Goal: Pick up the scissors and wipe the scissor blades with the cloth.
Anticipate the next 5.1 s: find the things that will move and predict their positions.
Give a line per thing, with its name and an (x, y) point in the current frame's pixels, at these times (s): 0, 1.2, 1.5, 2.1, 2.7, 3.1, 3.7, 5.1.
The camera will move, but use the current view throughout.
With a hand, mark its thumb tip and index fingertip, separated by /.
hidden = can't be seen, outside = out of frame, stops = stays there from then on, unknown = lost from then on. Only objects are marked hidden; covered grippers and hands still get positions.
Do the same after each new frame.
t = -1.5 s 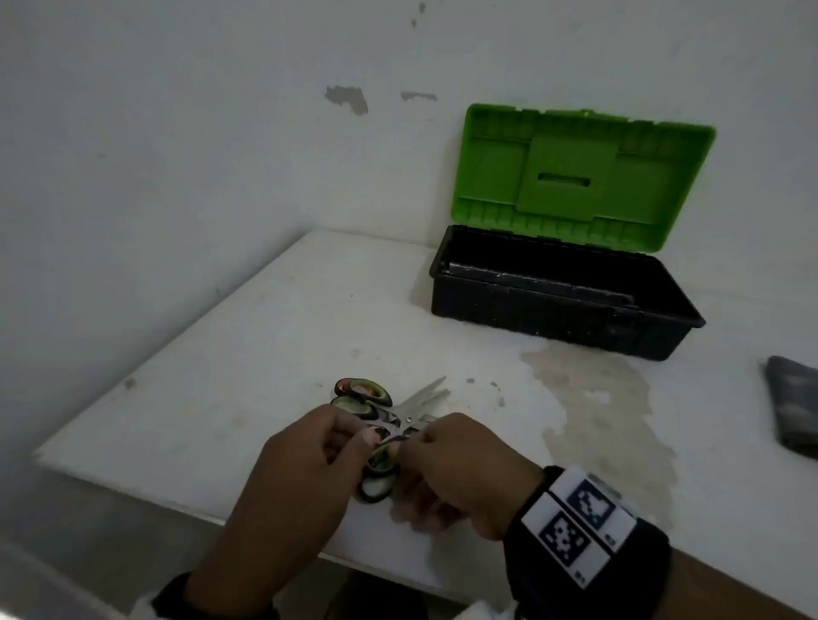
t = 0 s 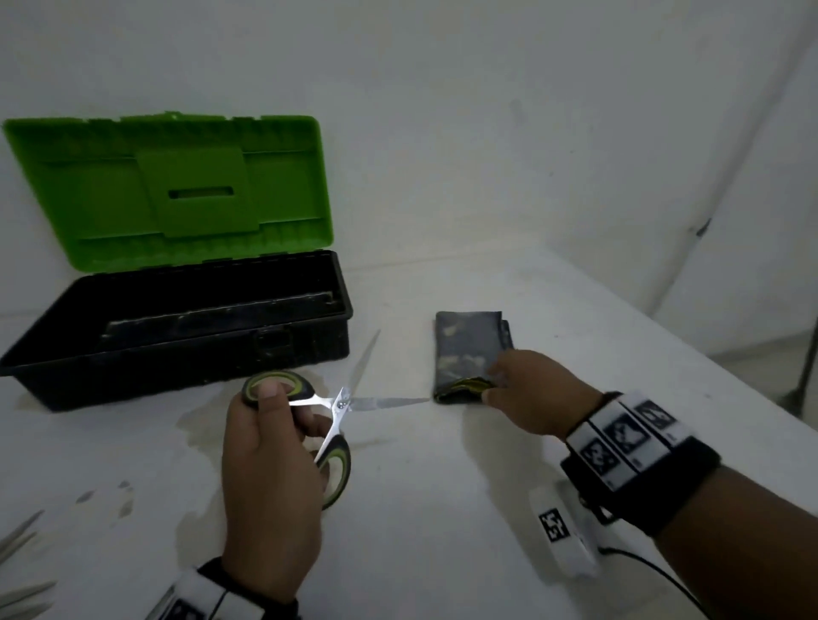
green and black handled scissors: (339, 405) (165, 418) (135, 438) (121, 436) (105, 433) (117, 432) (100, 409) (117, 398)
grey and yellow cloth: (470, 355) (316, 461) (329, 475) (269, 483) (187, 520) (164, 543) (161, 526) (276, 495)
left hand: (263, 381)/(302, 389) (46, 408)/(111, 408) (9, 431)/(80, 426) outside/(60, 428) outside/(42, 430) outside/(50, 427) outside/(50, 398) outside/(63, 375)
right hand: (484, 386)/(490, 380) (357, 353)/(334, 359) (415, 415)/(376, 408) (290, 400)/(277, 394) (212, 398)/(225, 405) (164, 430)/(163, 419) (162, 395)/(163, 446) (301, 355)/(338, 410)

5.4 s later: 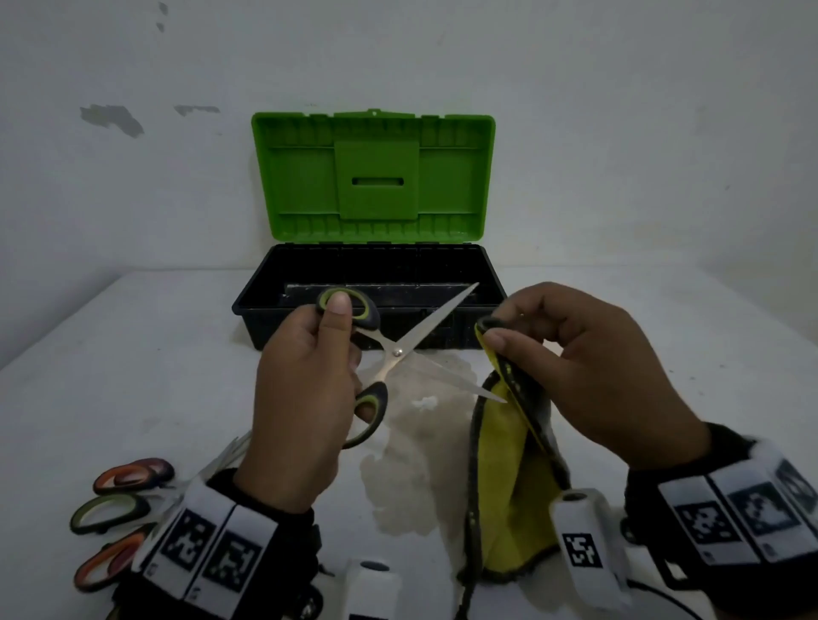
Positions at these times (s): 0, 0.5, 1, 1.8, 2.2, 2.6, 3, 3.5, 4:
green and black handled scissors: (395, 353) (411, 353) (404, 350) (399, 349) (400, 349) (394, 340) (407, 337) (402, 331) (420, 360)
grey and yellow cloth: (511, 467) (493, 477) (481, 474) (474, 485) (470, 484) (483, 474) (488, 473) (501, 476) (496, 476)
left hand: (336, 292)/(370, 323) (380, 303)/(389, 345) (379, 296)/(375, 353) (366, 301)/(378, 355) (370, 296)/(379, 353) (361, 291)/(365, 354) (374, 290)/(387, 345) (368, 285)/(376, 347) (396, 306)/(383, 372)
right hand: (487, 339)/(496, 336) (444, 367)/(436, 361) (472, 338)/(463, 340) (419, 354)/(418, 359) (422, 352)/(419, 355) (451, 360)/(440, 361) (440, 346)/(430, 346) (483, 367)/(476, 374) (476, 354)/(479, 362)

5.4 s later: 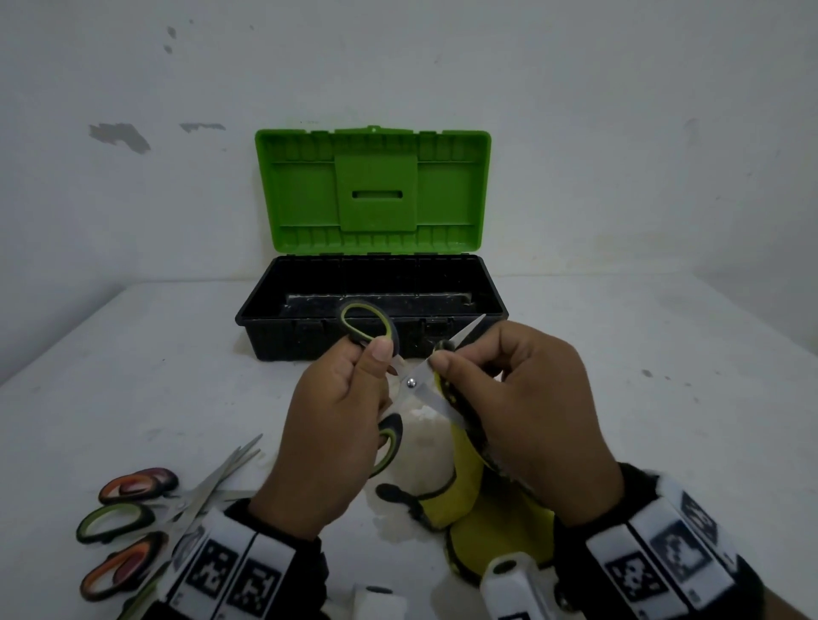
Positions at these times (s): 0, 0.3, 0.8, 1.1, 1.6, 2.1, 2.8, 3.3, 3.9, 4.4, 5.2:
green and black handled scissors: (410, 382) (406, 385) (403, 386) (405, 381) (417, 386) (415, 391) (410, 387) (406, 377) (400, 382) (392, 383) (403, 388)
grey and yellow cloth: (479, 486) (483, 478) (485, 473) (495, 455) (489, 468) (490, 465) (492, 454) (484, 477) (485, 478) (487, 469) (471, 491)
left hand: (384, 337)/(389, 395) (382, 340)/(389, 384) (379, 342)/(379, 391) (379, 336)/(378, 389) (402, 348)/(413, 382) (398, 353)/(410, 375) (388, 345)/(393, 390) (375, 334)/(384, 379) (376, 341)/(373, 395) (368, 336)/(368, 395) (390, 347)/(392, 393)
right hand: (438, 354)/(456, 376) (448, 340)/(467, 362) (448, 339)/(466, 361) (493, 300)/(511, 331) (454, 331)/(471, 356) (463, 325)/(482, 353) (487, 303)/(506, 337) (428, 373)/(446, 376) (437, 358)/(450, 388) (450, 343)/(461, 377) (418, 360)/(436, 393)

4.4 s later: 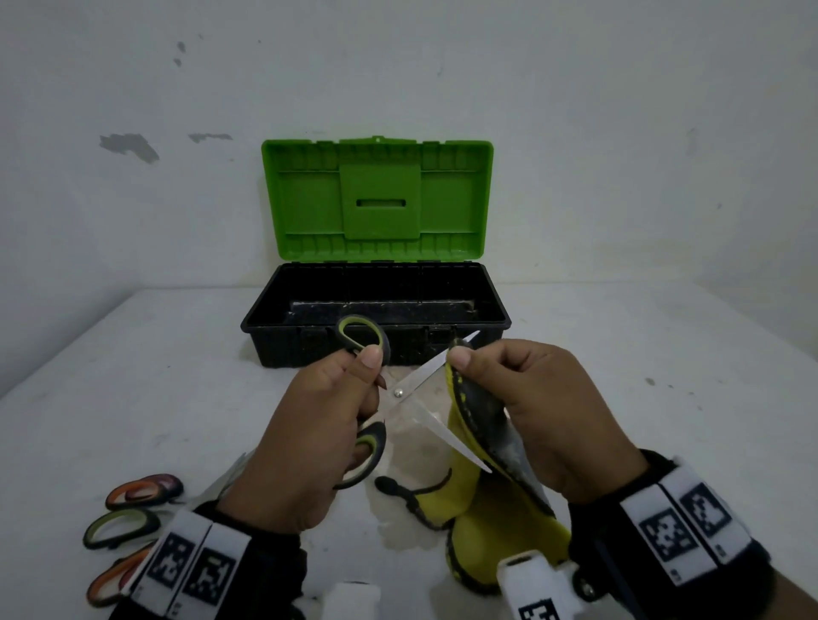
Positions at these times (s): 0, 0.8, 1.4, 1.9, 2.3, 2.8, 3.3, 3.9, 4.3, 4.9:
green and black handled scissors: (397, 392) (408, 398) (409, 405) (413, 401) (406, 395) (411, 440) (414, 363) (392, 364) (403, 374) (416, 386)
grey and yellow cloth: (492, 479) (476, 501) (492, 480) (499, 480) (504, 467) (493, 500) (494, 488) (473, 511) (508, 483) (472, 495)
left hand: (374, 346)/(374, 405) (396, 358)/(398, 403) (390, 364)/(388, 411) (388, 360)/(388, 416) (400, 364)/(397, 404) (397, 382)/(404, 385) (409, 369)/(392, 352) (414, 380)/(373, 363) (427, 401)/(374, 373) (448, 415)/(382, 410)
right hand: (455, 353)/(466, 387) (423, 370)/(441, 402) (454, 349)/(481, 388) (464, 345)/(493, 389) (516, 309)/(529, 364) (459, 351)/(456, 428) (477, 358)/(490, 395) (437, 396)/(441, 442) (512, 365)/(503, 355) (436, 384)/(467, 393)

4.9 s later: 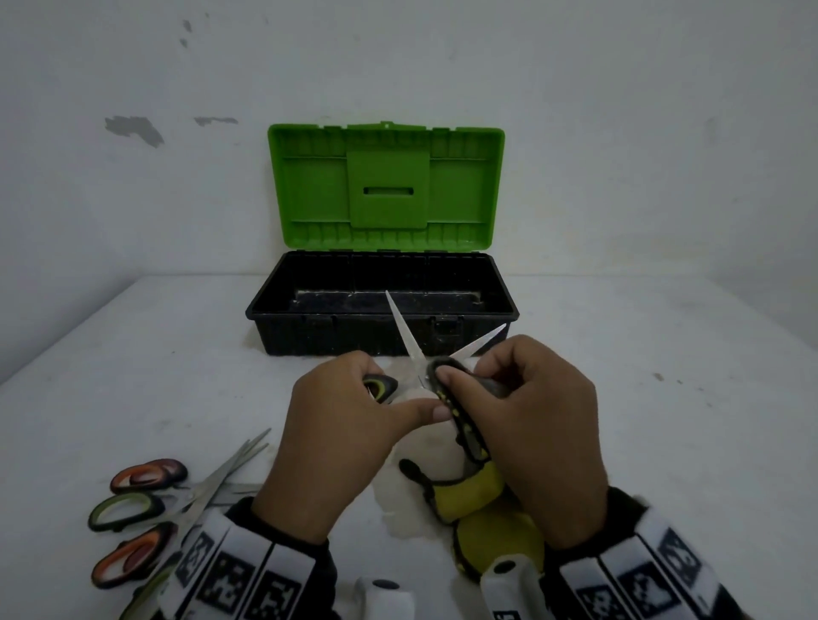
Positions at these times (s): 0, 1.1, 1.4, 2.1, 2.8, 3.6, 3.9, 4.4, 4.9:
grey and yellow cloth: (479, 486) (496, 487) (495, 487) (502, 472) (498, 467) (480, 485) (485, 478) (495, 471) (505, 469)
left hand: (456, 405)/(389, 398) (453, 412)/(378, 409) (449, 413)/(372, 408) (451, 420)/(369, 407) (448, 412)/(366, 414) (443, 400)/(379, 401) (440, 406)/(377, 406) (442, 398)/(376, 399) (444, 392)/(369, 398)
right hand: (444, 373)/(476, 383) (459, 357)/(485, 408) (460, 352)/(487, 406) (481, 333)/(510, 391) (490, 330)/(509, 390) (455, 349)/(485, 412) (469, 342)/(495, 408) (478, 333)/(509, 396) (491, 339)/(508, 392)

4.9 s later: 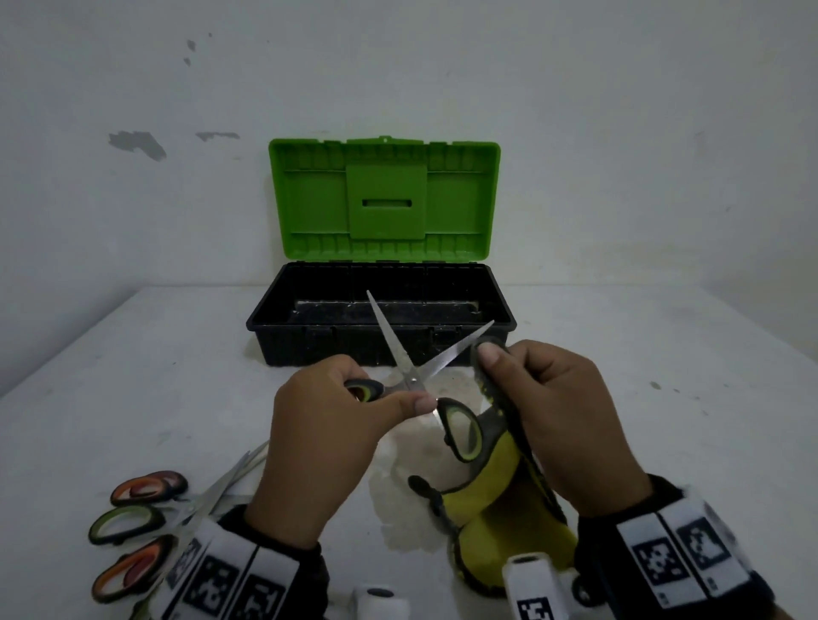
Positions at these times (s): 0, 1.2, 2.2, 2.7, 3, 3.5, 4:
green and black handled scissors: (414, 380) (427, 392) (410, 406) (414, 407) (425, 409) (419, 418) (413, 424)
grey and yellow cloth: (502, 479) (509, 491) (507, 483) (509, 483) (514, 466) (484, 495) (473, 503)
left hand: (443, 403)/(368, 409) (453, 417)/(371, 422) (395, 396)/(383, 418) (354, 388)/(371, 393) (368, 381)/(384, 387) (375, 365)/(390, 380) (383, 366)/(409, 397)
right hand: (488, 351)/(505, 402) (477, 357)/(513, 402) (516, 407)/(517, 350) (520, 405)/(529, 412) (534, 379)/(563, 393) (457, 433)/(475, 400) (424, 421)/(450, 411)

